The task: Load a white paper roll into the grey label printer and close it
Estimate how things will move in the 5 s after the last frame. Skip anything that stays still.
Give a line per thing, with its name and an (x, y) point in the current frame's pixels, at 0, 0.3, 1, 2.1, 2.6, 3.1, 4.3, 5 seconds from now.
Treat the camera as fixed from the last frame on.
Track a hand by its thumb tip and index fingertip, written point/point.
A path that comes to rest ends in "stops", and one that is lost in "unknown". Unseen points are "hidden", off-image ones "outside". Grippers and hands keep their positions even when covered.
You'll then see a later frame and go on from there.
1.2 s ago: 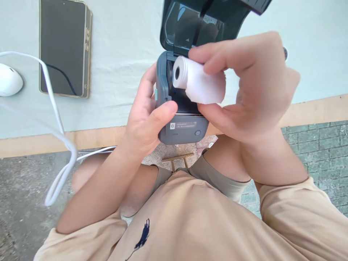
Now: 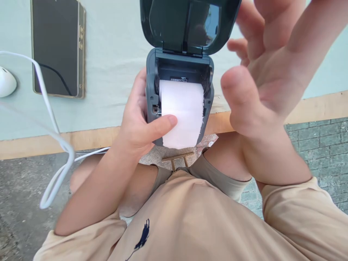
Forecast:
grey label printer: (179, 96) (178, 98) (174, 95) (174, 94) (174, 90) (177, 91) (180, 91) (184, 92)
thick white paper roll: (182, 100) (179, 103) (177, 136) (181, 131) (181, 130) (182, 129) (184, 94) (188, 93)
left hand: (186, 120)/(170, 67) (182, 117)/(165, 75) (170, 111)/(164, 74) (160, 108)/(166, 76) (160, 110)/(165, 75) (147, 101)/(169, 74) (142, 83)/(175, 77) (164, 100)/(173, 64)

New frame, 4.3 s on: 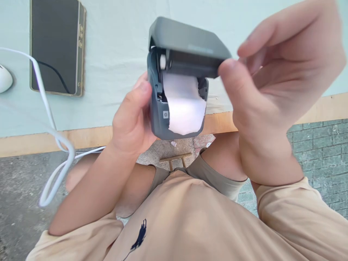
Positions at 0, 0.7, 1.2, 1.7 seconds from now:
thick white paper roll: (182, 94) (186, 93) (184, 95) (193, 76)
left hand: (142, 82)/(174, 77) (162, 99)/(172, 65) (163, 93)/(170, 65) (160, 87)/(169, 67)
right hand: (221, 67)/(235, 57) (219, 50)/(225, 26) (189, 96)/(184, 83) (198, 92)/(210, 65)

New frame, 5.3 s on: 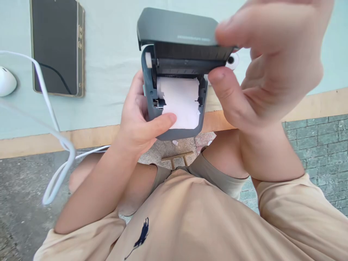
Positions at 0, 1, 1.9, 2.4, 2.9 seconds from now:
grey label printer: (177, 91) (168, 92) (176, 91) stops
thin white label roll with black core: (178, 93) (173, 127) (181, 123) (183, 125) (176, 123)
left hand: (168, 128)/(160, 67) (144, 95)/(176, 68) (136, 77)/(172, 73) (137, 77)/(173, 71) (132, 76)/(162, 77)
right hand: (223, 58)/(196, 65) (196, 107)/(189, 94) (192, 104)/(192, 83) (190, 101)/(185, 76) (197, 97)/(184, 76)

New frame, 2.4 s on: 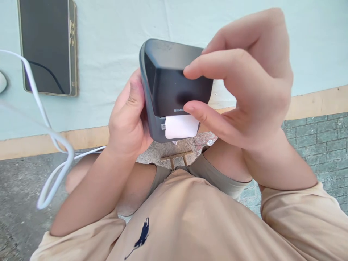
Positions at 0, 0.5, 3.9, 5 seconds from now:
thin white label roll with black core: (182, 126) (174, 124) (253, 59) (253, 59)
left hand: (131, 76)/(170, 70) (126, 74)/(160, 76) (140, 82)/(161, 60) (153, 88)/(159, 62)
right hand: (189, 101)/(183, 74) (196, 97)/(181, 75) (232, 87)/(236, 55) unknown

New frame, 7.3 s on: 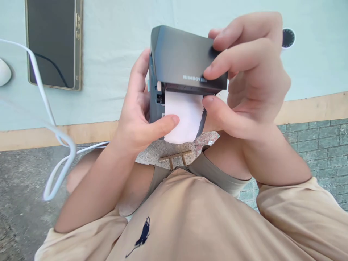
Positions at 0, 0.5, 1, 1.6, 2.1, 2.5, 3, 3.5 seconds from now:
grey label printer: (181, 91) (180, 94) (179, 94) (179, 91) (180, 92) (182, 92) (184, 97) (178, 90)
thick white paper roll: (183, 110) (181, 133) (182, 130) (183, 128) (184, 114) (187, 92) (192, 99) (295, 56)
left hand: (175, 129)/(152, 45) (165, 108)/(166, 63) (158, 111)/(166, 63) (140, 80)/(175, 68) (138, 69)/(176, 65) (164, 94)/(172, 61) (168, 97)/(176, 62) (151, 82)/(167, 63)
right hand: (202, 104)/(189, 75) (196, 107)/(191, 50) (196, 108)/(191, 56) (197, 108)/(188, 66) (210, 95)/(235, 41) (213, 63)/(204, 65) (197, 104)/(192, 78) unknown

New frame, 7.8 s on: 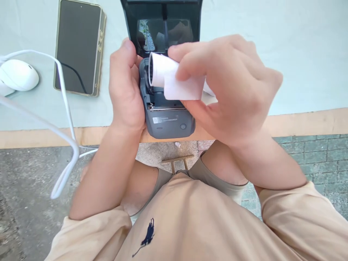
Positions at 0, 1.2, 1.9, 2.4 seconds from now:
thin white label roll with black core: (175, 74) (167, 98) (167, 89) (168, 83)
left hand: (125, 35)/(145, 60) (97, 27)/(147, 39) (138, 48)/(164, 52) unknown
right hand: (186, 73)/(166, 78) (169, 136)/(183, 130) (191, 101)/(199, 92) (181, 79)/(182, 89)

